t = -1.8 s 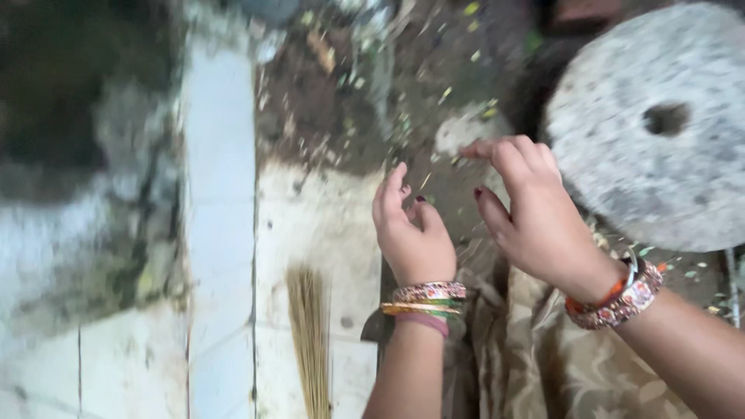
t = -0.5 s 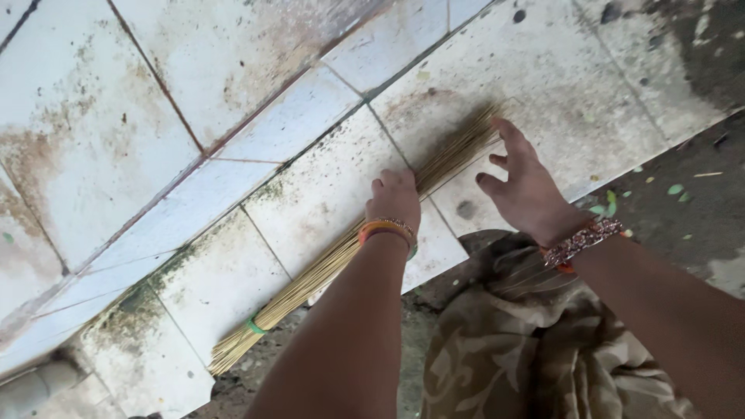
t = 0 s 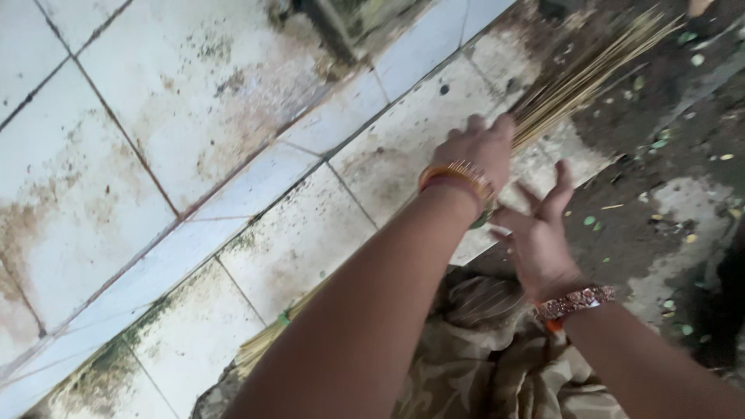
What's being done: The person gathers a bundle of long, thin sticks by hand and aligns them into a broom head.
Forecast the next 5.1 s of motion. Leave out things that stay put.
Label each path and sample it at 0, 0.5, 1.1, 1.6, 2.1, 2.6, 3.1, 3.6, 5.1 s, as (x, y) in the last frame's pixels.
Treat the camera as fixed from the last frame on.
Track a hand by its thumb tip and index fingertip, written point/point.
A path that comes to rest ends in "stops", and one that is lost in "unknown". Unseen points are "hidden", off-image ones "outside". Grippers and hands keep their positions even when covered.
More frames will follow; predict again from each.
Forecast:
stick broom tied with a green band: (460, 186) (622, 152) (618, 203) (658, 196) (689, 177) (701, 205) (685, 187) (667, 168) (602, 176)
left hand: (496, 145)/(499, 131) (679, 89)/(627, 52) (625, 91)/(597, 99) (621, 89)/(587, 111) (622, 57)/(603, 86) (647, 121)/(621, 84) (633, 105)/(613, 61) (654, 124)/(648, 80) (607, 123)/(614, 111)
right hand: (502, 213)/(562, 169) (527, 208)/(564, 174) (608, 106)/(574, 131) (662, 123)/(614, 139) (615, 169)/(568, 161) (643, 142)/(617, 141) (622, 132)/(611, 105) (624, 145)/(633, 126) (606, 120)/(602, 112)

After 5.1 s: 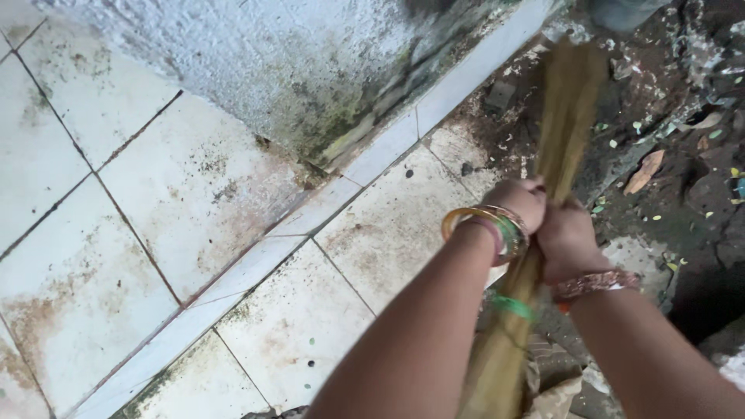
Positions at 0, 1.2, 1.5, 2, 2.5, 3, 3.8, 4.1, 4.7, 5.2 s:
stick broom tied with a green band: (533, 244) (525, 248) (556, 269) (533, 252) (514, 259) (526, 288) (524, 303) (457, 292) (460, 293) (484, 287)
left hand: (541, 193)/(546, 182) (531, 214)/(537, 200) (565, 242)/(579, 226) (544, 231)/(544, 218) (524, 231)/(522, 228) (533, 225)/(519, 195) (535, 264)/(528, 246) (465, 242)/(458, 226) (466, 241)/(464, 240) (491, 249)/(494, 228)
right hand: (538, 192)/(536, 185) (533, 212)/(527, 205) (565, 242)/(571, 239) (526, 229)/(528, 224) (506, 239)/(506, 223) (528, 256)/(515, 253) (516, 271)/(514, 261) (453, 254)/(446, 236) (456, 255)/(448, 240) (484, 258)/(488, 235)

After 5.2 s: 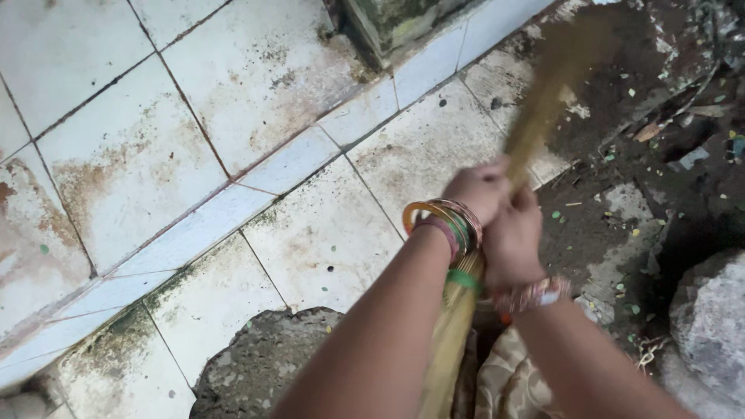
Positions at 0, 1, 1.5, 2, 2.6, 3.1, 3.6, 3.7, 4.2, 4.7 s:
stick broom tied with a green band: (489, 221) (561, 257) (574, 244) (544, 264) (477, 255) (431, 266) (456, 255) (469, 261) (565, 257) (681, 219)
left hand: (502, 185)/(507, 168) (581, 225)/(588, 213) (582, 217)/(590, 198) (560, 231)/(565, 220) (496, 221)/(496, 195) (444, 231)/(445, 235) (461, 207)/(461, 192) (471, 210)/(476, 202) (584, 217)/(579, 187) (704, 170)/(663, 127)
right hand: (495, 190)/(502, 170) (579, 224)/(582, 210) (584, 216)/(595, 205) (560, 236)/(564, 225) (479, 224)/(487, 206) (427, 233)/(434, 226) (461, 216)/(465, 202) (474, 226)/(472, 221) (573, 238)/(597, 207) (709, 224)/(698, 186)

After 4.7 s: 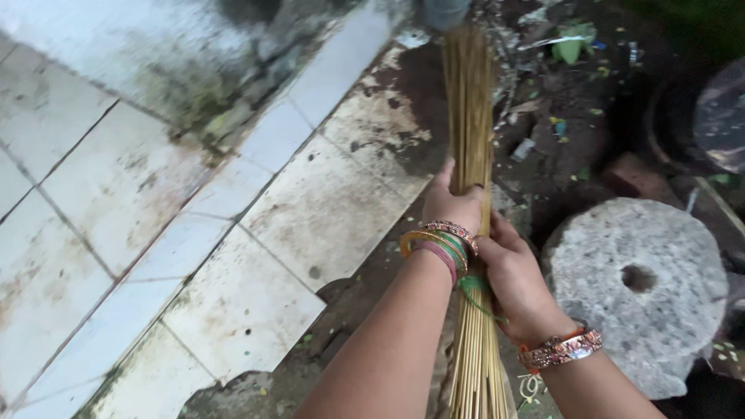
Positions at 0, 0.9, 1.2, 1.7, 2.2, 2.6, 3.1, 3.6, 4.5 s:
stick broom tied with a green band: (473, 233) (497, 188) (501, 174) (509, 175) (497, 163) (490, 147) (476, 135) (480, 133) (455, 143)
left hand: (478, 190)/(449, 160) (509, 161)/(493, 148) (522, 148)/(510, 128) (536, 146)/(529, 125) (521, 127)/(514, 120) (507, 108)/(504, 108) (497, 89)/(494, 89) (486, 106)/(482, 101) (476, 122)/(481, 102)
right hand: (474, 238)/(471, 206) (501, 172)/(499, 161) (505, 157)/(522, 141) (510, 161)/(528, 150) (506, 140)/(514, 124) (491, 118)/(499, 109) (471, 114)/(482, 92) (480, 112)/(481, 108) (468, 123)/(488, 117)

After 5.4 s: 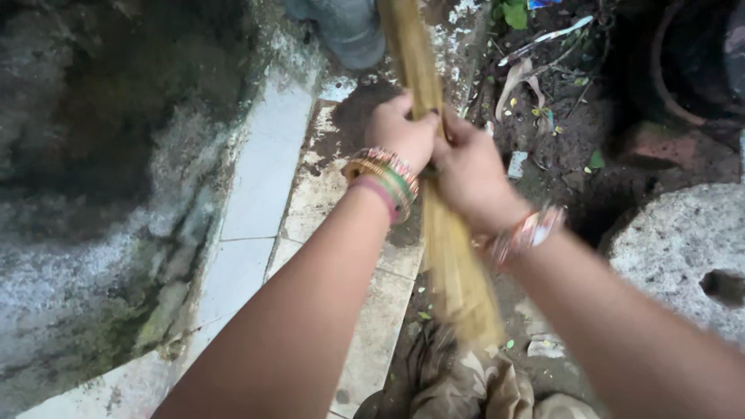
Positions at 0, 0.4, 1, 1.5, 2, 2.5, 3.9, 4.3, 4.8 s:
stick broom tied with a green band: (433, 145) (476, 163) (459, 140) (471, 140) (459, 128) (502, 170) (498, 230) (500, 255) (511, 292)
left hand: (441, 116)/(432, 93) (496, 129)/(500, 116) (473, 110)/(478, 102) (488, 124)/(488, 118) (464, 106)/(465, 95) (519, 147)/(509, 112) (520, 208)/(502, 165) (512, 229)/(477, 171) (517, 298)/(517, 280)
right hand: (431, 133)/(435, 108) (475, 144)/(482, 123) (457, 126)/(459, 114) (473, 132)/(469, 120) (458, 110)/(447, 102) (500, 159)/(500, 141) (502, 221)/(502, 195) (492, 260)/(511, 214) (511, 304)/(500, 278)

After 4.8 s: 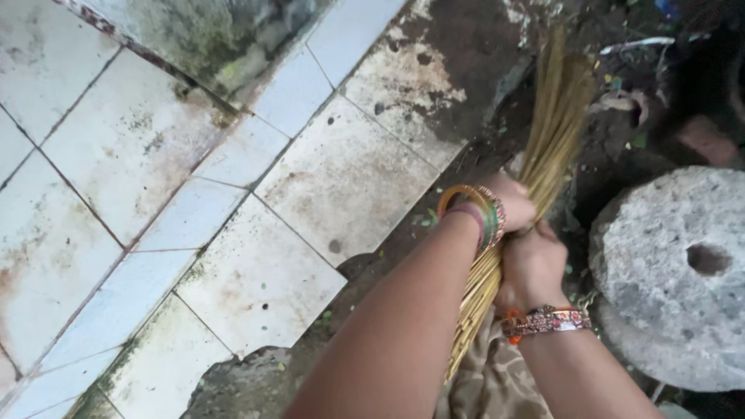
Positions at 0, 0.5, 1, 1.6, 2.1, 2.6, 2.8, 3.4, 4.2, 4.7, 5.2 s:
stick broom tied with a green band: (521, 215) (470, 210) (468, 210) (497, 199) (530, 205) (542, 223) (527, 199) (563, 167) (545, 137) (544, 128) (577, 139)
left hand: (524, 221)/(527, 213) (475, 204)/(482, 194) (478, 198)/(482, 176) (509, 181)/(510, 172) (533, 205)/(537, 167) (563, 208)/(567, 186) (542, 182)/(541, 141) (581, 150)/(574, 118) (554, 127)/(552, 106) (558, 108)/(556, 74) (604, 127)/(611, 103)
right hand: (521, 219)/(519, 200) (465, 214)/(468, 194) (474, 207)/(475, 185) (502, 196)/(499, 177) (526, 205)/(545, 182) (553, 212)/(554, 193) (530, 186)/(537, 157) (568, 156)/(570, 130) (544, 131)/(543, 114) (548, 115)/(568, 88) (593, 121)/(594, 104)

